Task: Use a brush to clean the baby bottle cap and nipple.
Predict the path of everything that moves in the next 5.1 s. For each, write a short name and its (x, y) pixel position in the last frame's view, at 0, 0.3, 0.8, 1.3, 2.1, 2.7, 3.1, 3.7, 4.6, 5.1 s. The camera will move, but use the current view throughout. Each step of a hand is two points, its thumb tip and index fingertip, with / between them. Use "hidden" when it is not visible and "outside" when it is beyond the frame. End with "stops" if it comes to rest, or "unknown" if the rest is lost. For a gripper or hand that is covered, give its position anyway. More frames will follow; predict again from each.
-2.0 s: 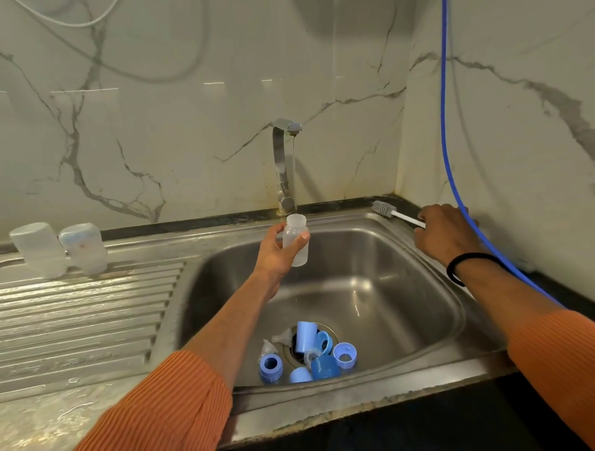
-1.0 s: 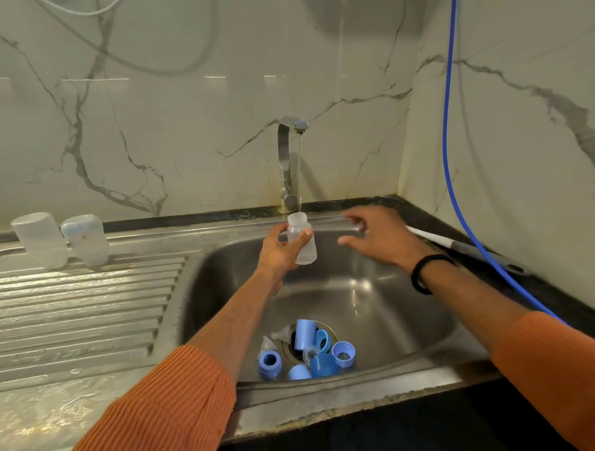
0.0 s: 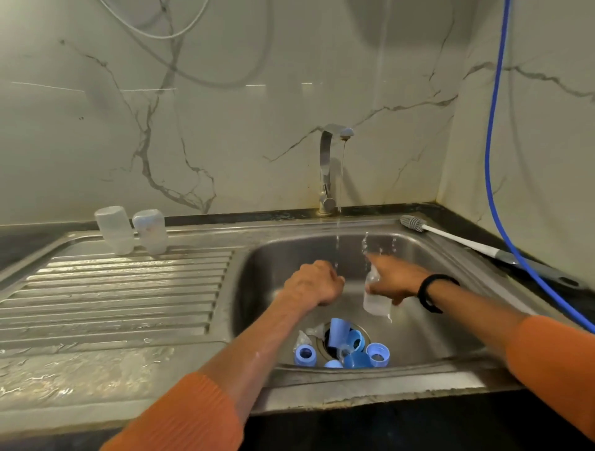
clear baby bottle: (377, 292) (370, 273) (340, 241) (337, 227) (330, 229) (325, 228) (332, 216) (343, 231) (339, 258) (349, 244)
left hand: (343, 278)/(333, 276) (337, 287)/(326, 282) (349, 258)/(327, 227) (343, 208)/(335, 223) (311, 209)/(314, 232) (312, 226)/(329, 237) (318, 201)/(315, 219) (354, 195)/(346, 202) (323, 257)/(312, 249) (318, 273)/(306, 261)
right hand: (365, 278)/(367, 242) (360, 265)/(366, 233) (338, 235)/(323, 245) (338, 225)/(329, 236) (348, 205)/(341, 223) (319, 189)/(334, 209) (352, 194)/(349, 213) (332, 213)/(324, 222) (331, 253)/(343, 241) (342, 254)/(357, 241)

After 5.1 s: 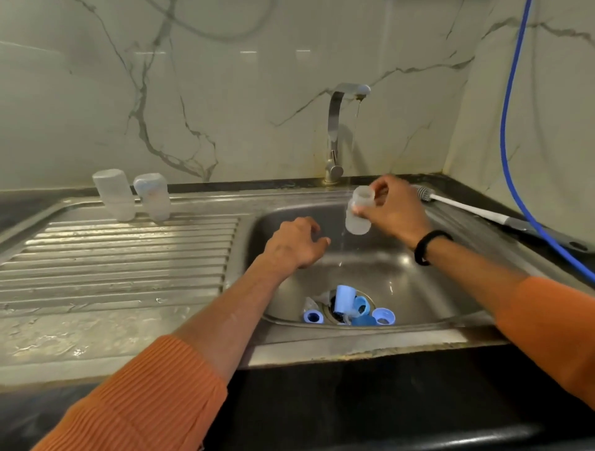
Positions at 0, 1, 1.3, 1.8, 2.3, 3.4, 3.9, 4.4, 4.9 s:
clear baby bottle: (359, 211) (305, 208) (267, 197) (183, 192) stops
light blue bottle cap: (344, 299) (344, 299) (344, 299) (344, 299) (344, 299) (344, 299) (345, 289) (345, 262) (346, 294)
left hand: (328, 239)/(315, 228) (312, 199)/(294, 160) (234, 198)/(230, 184) (147, 225)/(149, 217) (145, 225)/(146, 216) (330, 275)/(323, 282) (344, 284)/(331, 272) (340, 268)/(322, 253) (307, 298)/(308, 295)
right hand: (352, 221)/(368, 207) (294, 219)/(306, 190) (259, 205)/(279, 184) (169, 195)/(194, 174) (168, 202)/(194, 173) (362, 285)/(361, 281) (353, 283)/(354, 282) (349, 258)/(352, 257) (339, 277)/(336, 264)

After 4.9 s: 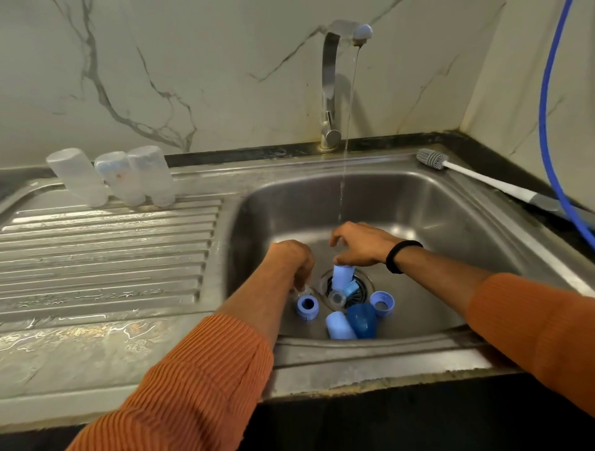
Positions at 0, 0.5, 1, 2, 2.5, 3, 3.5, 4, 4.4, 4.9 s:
grey and white bottle brush: (516, 192) (516, 192) (516, 192) (516, 192) (520, 191) (449, 202) (414, 217) (403, 240) (420, 205) (407, 221)
clear silicone nipple: (301, 289) (337, 206) (339, 172) (346, 163) (339, 158) (296, 202) (279, 191) (290, 179) (281, 187) (282, 172)
left hand: (300, 284)/(303, 279) (331, 212)/(332, 191) (336, 181)/(339, 180) (355, 155)/(347, 151) (335, 153)/(344, 160) (289, 195)/(297, 200) (285, 179)/(289, 190) (298, 179)/(302, 184) (283, 177)/(288, 185) (279, 166)/(283, 170)
right hand: (335, 260)/(332, 244) (337, 204)/(341, 201) (341, 168)/(340, 174) (404, 172)/(402, 171) (477, 169)/(477, 158) (374, 188)/(367, 185) (341, 204)/(332, 192) (349, 206)/(341, 205) (358, 207)/(338, 194) (343, 196)/(333, 189)

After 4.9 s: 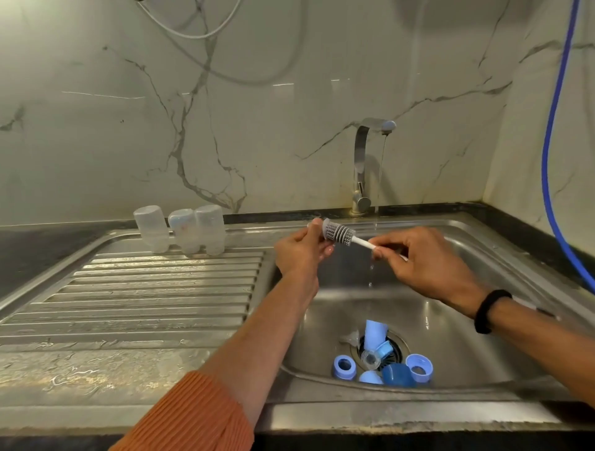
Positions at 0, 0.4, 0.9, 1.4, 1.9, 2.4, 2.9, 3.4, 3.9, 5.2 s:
grey and white bottle brush: (437, 272) (446, 247) (506, 250) (549, 259) (543, 263) (554, 264) (546, 266) (543, 268) (540, 268) (556, 261)
clear silicone nipple: (321, 228) (316, 240) (342, 242) (350, 253) (350, 253) (351, 255) (351, 256) (350, 256) (350, 257) (375, 248)
left hand: (319, 223)/(321, 227) (316, 231)/(318, 241) (345, 232)/(339, 231) (354, 248)/(345, 244) (354, 248)/(346, 245) (354, 249)/(347, 246) (354, 251)/(346, 246) (353, 251)/(346, 246) (351, 252)/(345, 247) (375, 241)/(379, 244)
right hand: (376, 250)/(366, 243) (390, 252)/(372, 239) (449, 236)/(436, 228) (507, 241)/(499, 234) (504, 247)/(499, 238) (517, 240)/(510, 232) (507, 248)/(503, 242) (492, 245)/(492, 237) (497, 242)/(491, 236) (500, 243)/(490, 234)

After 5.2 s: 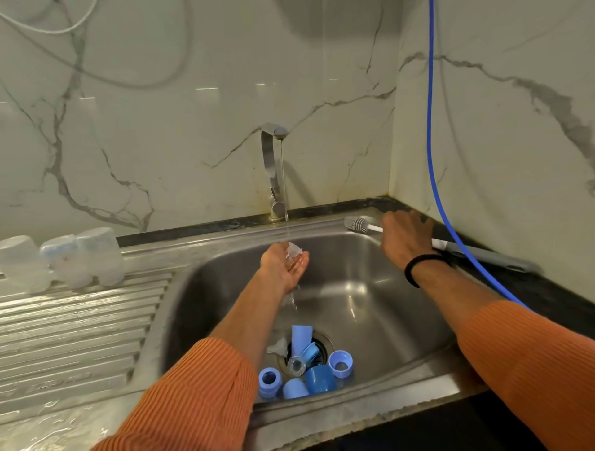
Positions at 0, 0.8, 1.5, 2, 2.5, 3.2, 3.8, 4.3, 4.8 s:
grey and white bottle brush: (437, 245) (403, 251) (377, 253) (376, 255) (406, 264) (407, 259) (399, 273) (378, 257) (362, 266)
clear silicone nipple: (293, 251) (286, 250) (117, 287) (111, 293) (105, 293) stops
clear silicone nipple: (278, 348) (278, 348) (278, 348) (278, 348) (278, 348) (291, 280) (287, 257) (258, 274) (247, 248)
left hand: (291, 245)/(297, 247) (287, 235)/(285, 249) (119, 271)/(114, 275) (109, 282)/(98, 277) (241, 319)/(242, 311) (297, 287)/(287, 285) (283, 262)/(285, 257) (256, 284)/(259, 280) (249, 250)/(250, 256)
right hand: (397, 233)/(389, 226) (354, 234)/(348, 233) (348, 249)/(341, 251) (341, 253)/(335, 256) (348, 264)/(343, 264) (360, 253)/(353, 251) (348, 262)/(338, 249) (310, 264)/(308, 262) (297, 257)/(293, 255)

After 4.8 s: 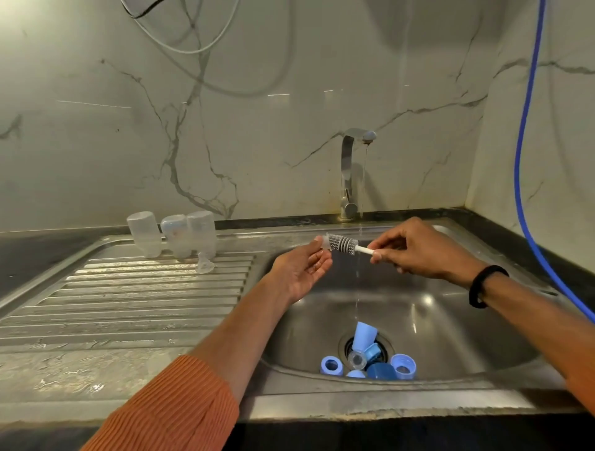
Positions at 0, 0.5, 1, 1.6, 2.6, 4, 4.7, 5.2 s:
grey and white bottle brush: (440, 272) (431, 257) (439, 277) (414, 277) (420, 279) (435, 274) (533, 260) (524, 261)
clear silicone nipple: (324, 242) (311, 237) (319, 238) (305, 224) (316, 232) (341, 250) (353, 266) (353, 268)
left hand: (326, 244)/(327, 249) (319, 226)/(318, 238) (326, 241)/(326, 239) (313, 222)/(313, 225) (324, 233)/(325, 237) (340, 243)/(341, 247) (358, 258)/(357, 263) (357, 259)/(355, 262)
right hand: (372, 256)/(368, 253) (359, 250)/(349, 241) (362, 253)/(357, 258) (355, 247)/(347, 237) (360, 248)/(354, 249) (366, 245)/(370, 255) (492, 235)/(489, 228) (486, 238)/(479, 231)

